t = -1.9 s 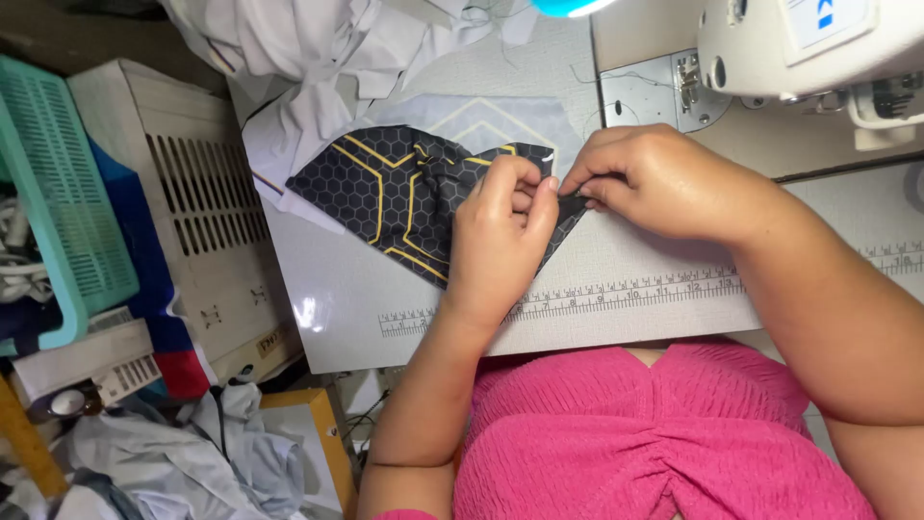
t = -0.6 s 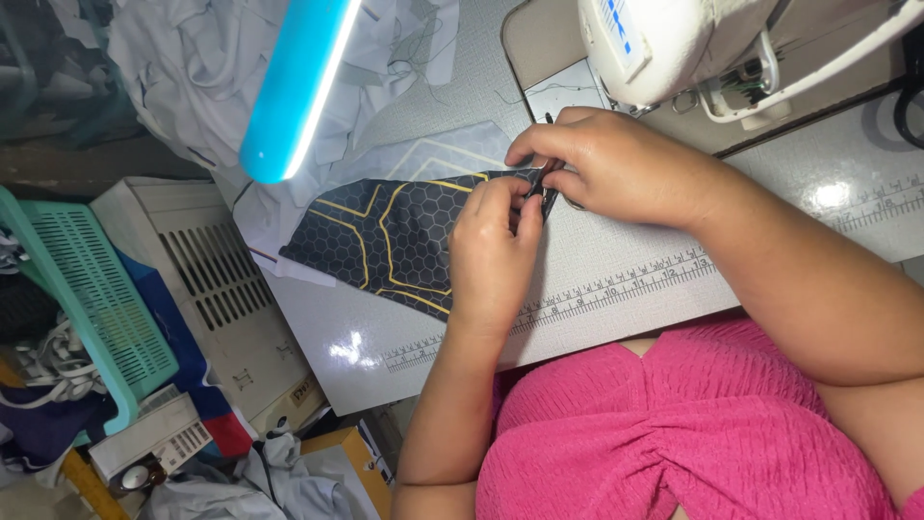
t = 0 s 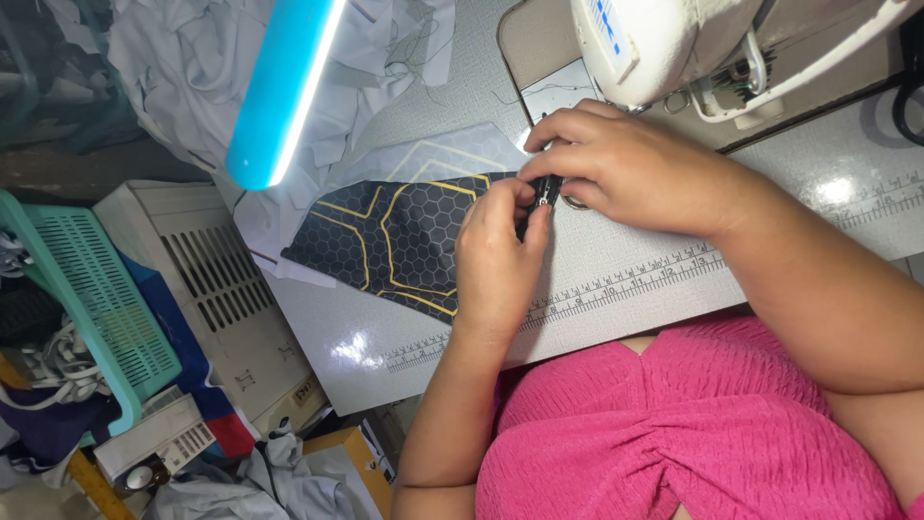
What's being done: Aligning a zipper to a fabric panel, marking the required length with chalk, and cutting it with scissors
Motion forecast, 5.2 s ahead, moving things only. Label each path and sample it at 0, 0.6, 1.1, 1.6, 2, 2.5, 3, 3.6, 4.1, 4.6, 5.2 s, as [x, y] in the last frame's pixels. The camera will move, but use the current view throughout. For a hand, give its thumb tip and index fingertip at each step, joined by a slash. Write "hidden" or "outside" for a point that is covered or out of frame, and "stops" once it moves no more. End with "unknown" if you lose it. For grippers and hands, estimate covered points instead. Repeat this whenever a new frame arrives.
black fabric panel with yellow hexagon print: [411, 231] [427, 229] [422, 231] [424, 250] [431, 244] [427, 248] [426, 251] [425, 254] [426, 254] [423, 255] [433, 253]
black zipper: hidden [533, 245] [513, 273] [512, 308] [511, 320] [509, 322] [500, 330] [496, 334] [503, 329] [500, 333] [495, 339]
left hand: [542, 210]/[529, 195] [513, 296]/[501, 287] [444, 326]/[448, 325] [477, 332]/[474, 341] [463, 329]/[456, 322] [477, 345]/[459, 363] [447, 359]/[444, 364] [450, 356]/[440, 364] [459, 354]/[453, 356] [462, 357]/[458, 356] [472, 357]/[459, 358]
right hand: [565, 191]/[529, 176] [556, 210]/[529, 197] [558, 228]/[542, 215] [548, 287]/[545, 270] [554, 300]/[549, 284] [555, 296]/[549, 281] [554, 296]/[551, 281] [555, 292]/[551, 278] [550, 296]/[557, 283] [532, 314]/[524, 287] [549, 288]/[541, 290]

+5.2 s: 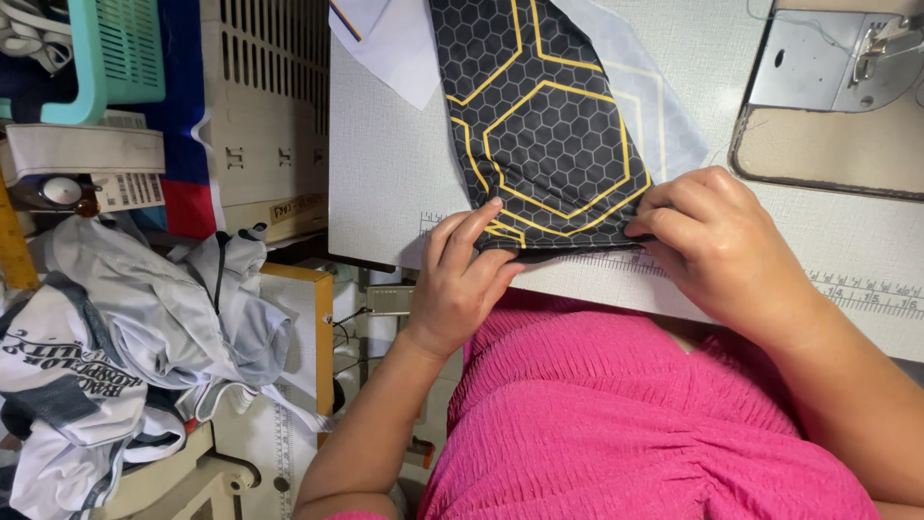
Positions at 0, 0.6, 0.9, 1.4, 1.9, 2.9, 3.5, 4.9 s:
black zipper: [556, 254] [565, 252] hidden hidden hidden [588, 251] stops
left hand: [521, 260]/[508, 254] [518, 245]/[510, 250] [513, 250]/[525, 251] [514, 250]/[520, 249] [518, 249]/[524, 248] [522, 258]/[526, 251] [497, 251]/[504, 244] [511, 264]/[510, 254]
right hand: [641, 233]/[635, 231] [641, 242]/[637, 234] [638, 245]/[635, 233] [660, 224]/[635, 213] [654, 227]/[634, 210] [644, 245]/[650, 225] [658, 240]/[662, 219] [664, 245]/[636, 220]

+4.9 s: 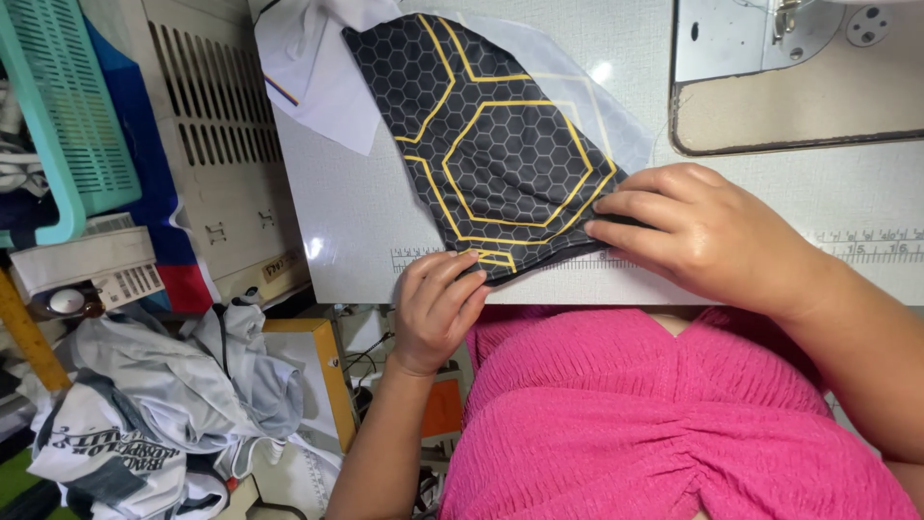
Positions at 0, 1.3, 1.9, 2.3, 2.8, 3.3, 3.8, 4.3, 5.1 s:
left hand: [486, 284]/[481, 276] [473, 268]/[468, 251] [455, 266]/[456, 254] [460, 266]/[465, 257] [461, 274]/[466, 273] stops
right hand: [624, 242]/[591, 223] [625, 226]/[616, 214] [621, 235]/[611, 219] stops

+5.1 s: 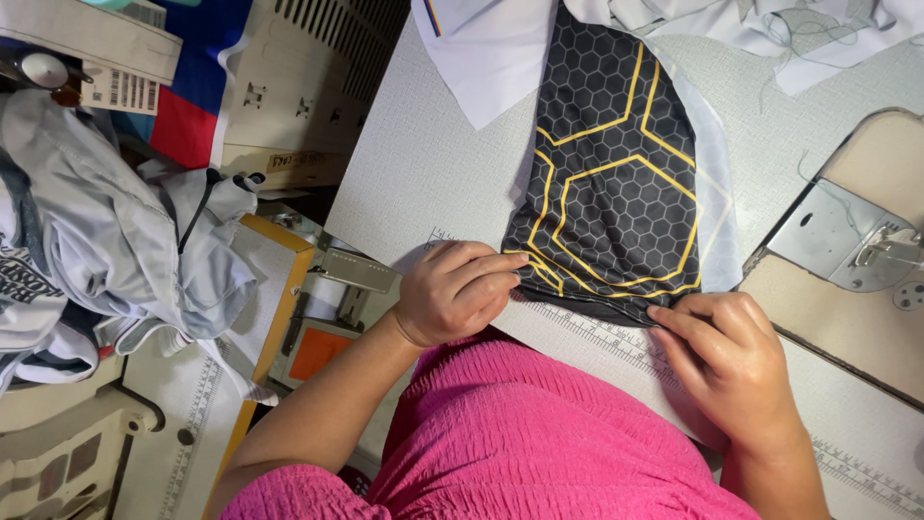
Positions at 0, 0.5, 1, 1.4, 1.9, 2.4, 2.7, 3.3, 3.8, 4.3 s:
black fabric panel with yellow hexagon print: [615, 178] [614, 178] [613, 178] [624, 174] [643, 161] [602, 183] [600, 179] [651, 176] [707, 159] [708, 165]
black zipper: [585, 308] [584, 308] [583, 307] [596, 312] [653, 309] [546, 284] [547, 282] [596, 295] [614, 275] [635, 276]
left hand: [507, 276]/[515, 280] [506, 277]/[514, 281] [505, 276]/[513, 280] [526, 289]/[532, 272] [629, 270]/[644, 259] [349, 218]/[346, 208] [349, 220]/[336, 220] [588, 189]/[634, 133] [672, 138]/[709, 91] [590, 204]/[599, 205]
right hand: [658, 328]/[656, 310] [655, 330]/[654, 311] [655, 330]/[654, 310] [673, 324]/[666, 310] [700, 312]/[701, 274] [646, 315]/[657, 291] [648, 316]/[662, 294] [657, 341]/[671, 320] [664, 331]/[679, 325] [683, 345]/[693, 341]

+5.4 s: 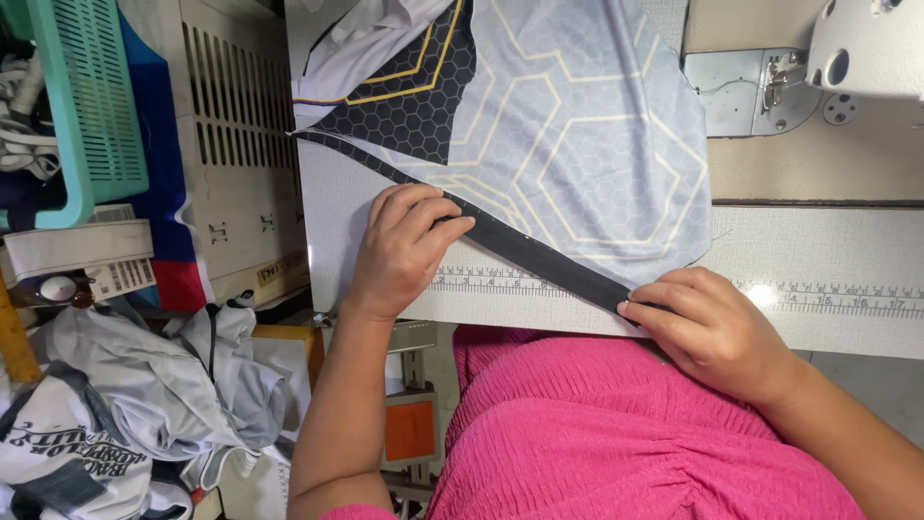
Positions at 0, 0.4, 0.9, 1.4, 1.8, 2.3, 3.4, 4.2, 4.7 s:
black fabric panel with yellow hexagon print: [563, 133] [563, 131] [563, 128] [563, 128] [563, 128] [563, 128] [552, 93] [499, 141] [565, 147]
black zipper: [541, 259] [540, 260] [552, 242] [549, 239] stops
left hand: [453, 217]/[469, 220] [453, 223]/[468, 224] [453, 190]/[471, 169] [467, 186]/[470, 151] [460, 181]/[465, 148] [459, 185]/[467, 150] [319, 134]/[310, 127] [299, 151]/[276, 141] [437, 191]/[426, 188]
right hand: [645, 320]/[624, 307] [639, 325]/[624, 311] [667, 303]/[665, 291] [665, 308]/[659, 284] [657, 307]/[651, 282] [631, 312]/[635, 296] [434, 156]/[430, 142] [467, 70]/[460, 61] [620, 37]/[609, 27]

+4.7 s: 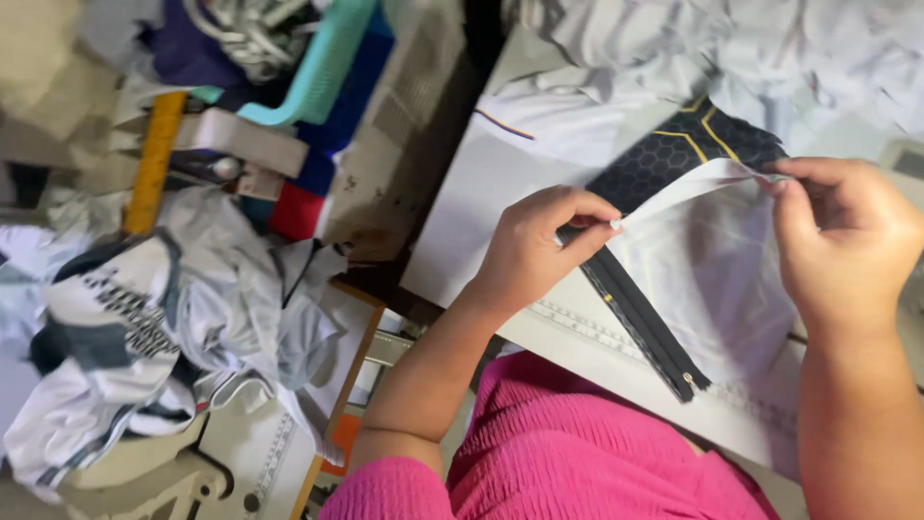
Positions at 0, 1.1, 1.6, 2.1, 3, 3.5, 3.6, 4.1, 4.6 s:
black fabric panel with yellow hexagon print: [700, 238] [691, 222] [696, 218] [677, 205] [687, 217] [700, 254] [700, 255] [692, 264] [690, 264]
black zipper: [642, 318] [642, 318] [621, 289] [625, 299] [552, 151] stops
left hand: [613, 225]/[613, 218] [594, 254]/[575, 220] [664, 373]/[688, 344] [685, 403]/[686, 399] [570, 240]/[592, 209] [583, 249]/[598, 252] [585, 249]/[597, 252] [585, 254]/[590, 253] [583, 252]/[582, 254]
right hand: [789, 176]/[786, 165] [694, 207]/[695, 201] [709, 258]/[702, 251] [690, 261]/[685, 252] [674, 274]/[665, 267] [707, 372]/[706, 367] [708, 379]/[699, 372] [688, 391]/[681, 381] [679, 394]/[675, 385]

